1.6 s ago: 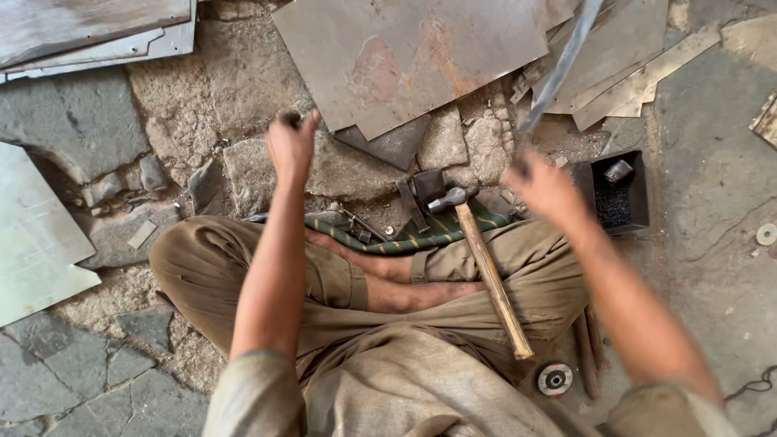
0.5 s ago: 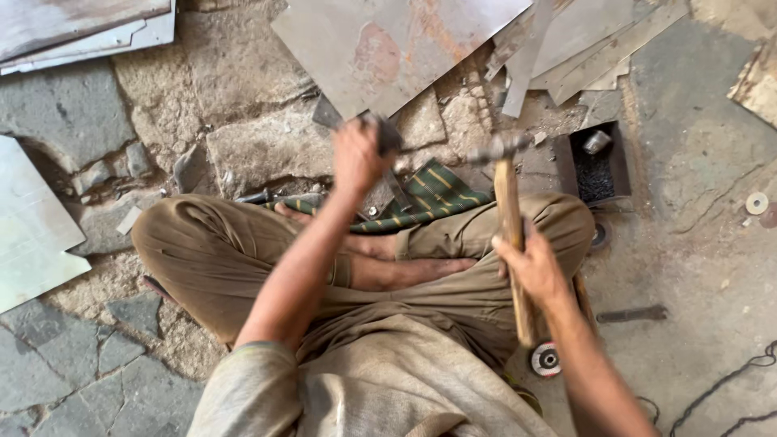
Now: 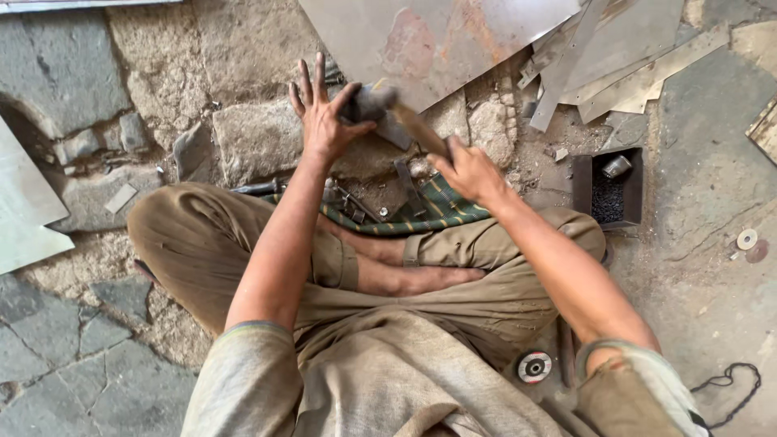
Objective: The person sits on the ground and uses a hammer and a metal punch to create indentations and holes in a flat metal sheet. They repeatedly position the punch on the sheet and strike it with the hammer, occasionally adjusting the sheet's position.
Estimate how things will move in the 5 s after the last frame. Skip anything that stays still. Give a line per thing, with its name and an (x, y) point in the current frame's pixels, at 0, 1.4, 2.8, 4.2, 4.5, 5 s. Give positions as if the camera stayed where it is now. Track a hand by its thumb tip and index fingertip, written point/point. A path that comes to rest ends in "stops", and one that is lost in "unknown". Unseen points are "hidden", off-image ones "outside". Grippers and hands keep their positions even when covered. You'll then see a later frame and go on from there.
ball-peen hammer with wooden handle: (422, 134) (464, 116) (447, 136) (451, 154) (465, 125) (503, 112)
large notched metal sheet: (425, 24) (408, 26) (372, 36) (321, 40) (322, 51) (318, 40)
small dark steel block: (363, 104) (397, 104) (393, 111) (367, 113) (401, 113) (409, 92)
left hand: (373, 136)/(358, 95) (403, 133)/(385, 86) (397, 136)/(381, 94) (376, 139)/(351, 95) (406, 137)/(389, 93) (402, 125)/(387, 80)
right hand: (437, 154)/(448, 151) (469, 155)/(469, 153) (454, 162)/(465, 160) (501, 176)/(482, 169) (471, 161)/(475, 152) (482, 146)/(483, 156)

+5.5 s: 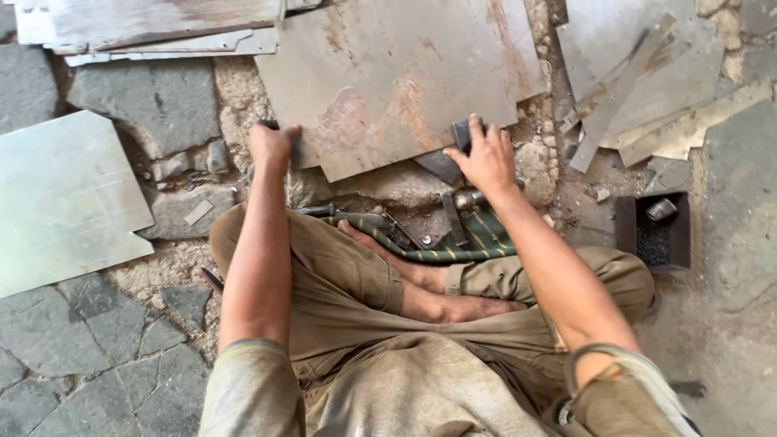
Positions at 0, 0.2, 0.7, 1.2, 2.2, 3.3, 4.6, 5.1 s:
ball-peen hammer with wooden handle: (483, 202) (483, 202) (483, 202) (483, 202) (534, 139) (528, 168) (523, 298) (523, 298)
large notched metal sheet: (398, 73) (404, 80) (342, 81) (380, 78) (359, 76) (353, 80) outside outside
small dark steel block: (465, 134) (477, 130) (485, 125) (433, 141) (444, 137) (451, 153) (428, 215) (428, 215)
left hand: (298, 128)/(280, 134) (327, 151)/(316, 150) (229, 111)/(211, 108) (260, 91)/(219, 80) (433, 165)/(426, 125) (442, 179)/(439, 140) outside (383, 58)/(382, 64)
right hand: (450, 155)/(481, 117) (470, 153)/(488, 116) (473, 156)/(492, 112) (440, 169)/(444, 120) (513, 177)/(520, 176) (501, 195)/(512, 183) (516, 214)/(528, 199) (481, 249)/(520, 228)

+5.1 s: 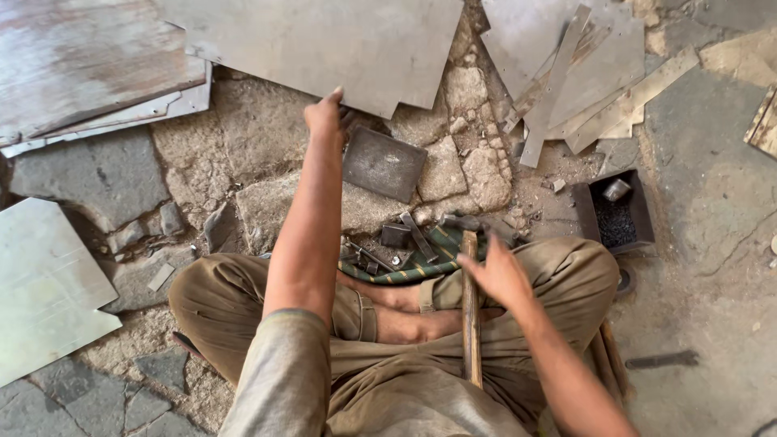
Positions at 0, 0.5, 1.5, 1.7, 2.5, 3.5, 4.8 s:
ball-peen hammer with wooden handle: (470, 297) (479, 273) (461, 272) (485, 298) (513, 298) (507, 239) (514, 270)
large notched metal sheet: (328, 30) (324, 97) (357, 135) stops
round steel punch: (278, 246) (278, 246) (278, 246) (278, 246) (281, 243) (384, 135) (365, 184)
left hand: (338, 91)/(338, 96) (335, 153)/(299, 148) (342, 222)/(338, 219) (332, 242)/(330, 239) (261, 244)/(253, 233) (399, 147)/(386, 135) (356, 186)/(360, 166)
right hand: (458, 254)/(493, 228) (464, 245)/(480, 209) (461, 222)/(465, 193) (472, 246)/(473, 226) (468, 253)/(467, 234) (483, 267)/(488, 237) (525, 262)/(523, 268)

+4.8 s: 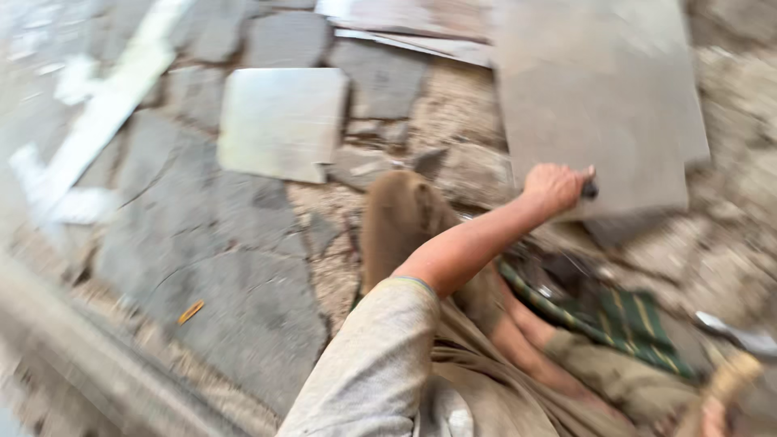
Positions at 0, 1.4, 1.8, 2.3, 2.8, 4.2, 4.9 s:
ball-peen hammer with wooden handle: (728, 382) outside outside (733, 395) (681, 429) outside (692, 425)
large notched metal sheet: (595, 91) (595, 91) (595, 91) (595, 91) (646, 102) outside outside
round steel punch: (588, 188) (687, 210) (703, 224) (687, 242) (626, 281) stops
left hand: (575, 183)/(596, 171) (666, 218)/(653, 190) (676, 235)/(676, 209) (654, 245)/(653, 231) (567, 125)/(544, 124) outside (676, 234)/(741, 223)
right hand: (684, 395)/(671, 398) outside/(738, 433) outside (737, 382)/(752, 358) (709, 396)/(717, 393) outside/(729, 384) (713, 401)/(694, 396)

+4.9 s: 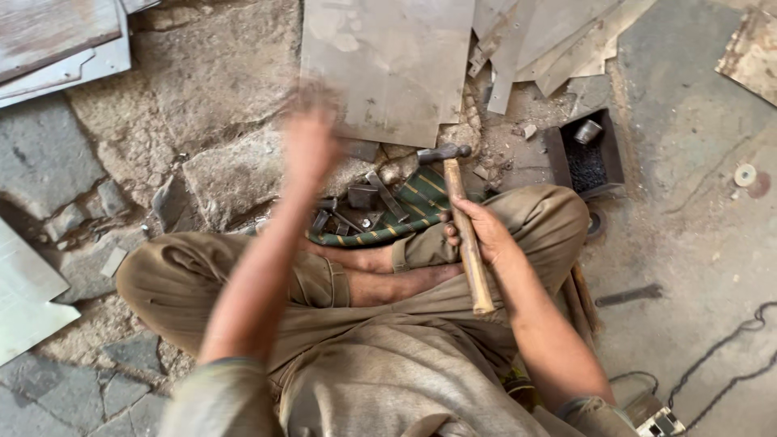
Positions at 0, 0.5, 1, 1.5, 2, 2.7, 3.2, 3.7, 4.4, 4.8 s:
ball-peen hammer with wooden handle: (464, 225) (471, 224) (414, 142) (408, 137) (410, 138) (456, 211) (489, 213) (366, 128) (549, 269) (560, 285)
large notched metal sheet: (388, 55) (347, 56) (355, 64) (351, 62) (359, 54) (355, 5) (401, 53) (406, 51) (407, 51) (377, 31)
left hand: (337, 127)/(351, 88) (309, 106)/(289, 72) (342, 121)/(304, 76) (343, 117)/(294, 73) (346, 113)/(262, 87) (308, 74)/(255, 80) (356, 136)/(351, 141) (318, 97)/(289, 98) (403, 147)/(399, 150) (362, 85)/(341, 80)
right hand: (454, 202)/(450, 207) (449, 215)/(462, 196) (415, 160)/(428, 145) (413, 158)/(432, 142) (419, 160)/(436, 146) (446, 199)/(443, 200) (482, 208)/(480, 211) (374, 145)/(392, 141) (551, 248)/(536, 248) (569, 270)/(551, 276)

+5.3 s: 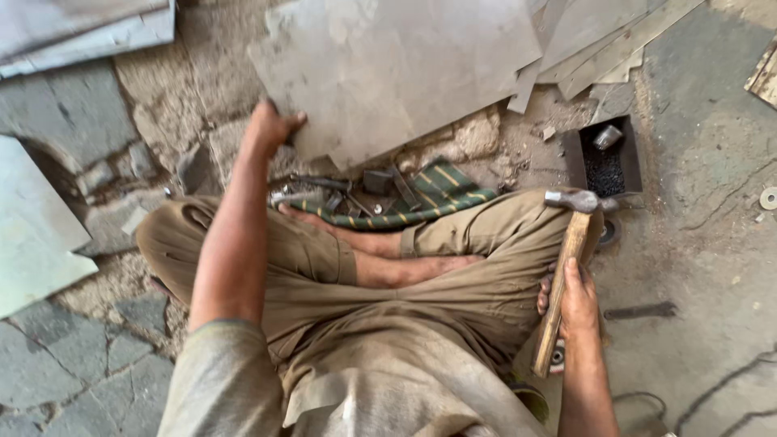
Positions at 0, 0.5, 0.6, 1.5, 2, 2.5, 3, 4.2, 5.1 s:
ball-peen hammer with wooden handle: (565, 277) (566, 278) (564, 275) (561, 276) (561, 275) (566, 276) (561, 285) (473, 184) (494, 160)
large notched metal sheet: (395, 67) (414, 92) (418, 93) (423, 88) (421, 92) (419, 86) (409, 99) (403, 112) (403, 112)
flat dark steel chisel: (404, 187) (404, 187) (404, 187) (334, 138) (290, 107) (292, 109) (253, 121) (364, 84) (354, 76)
left hand: (305, 117)/(285, 107) (310, 128)/(285, 118) (315, 118)/(283, 107) (403, 194)/(400, 188) (310, 113)/(290, 117) (315, 122)/(305, 121) (282, 126)/(275, 123) (373, 99)/(371, 85) (366, 90)/(364, 76)
right hand: (576, 261)/(557, 269) (572, 260)/(557, 269) (572, 259)/(557, 269) (566, 258)/(554, 265) (565, 255)/(554, 264) (569, 257)/(559, 266) (556, 262)/(553, 267) (464, 210)/(473, 207) (486, 188)/(488, 196)

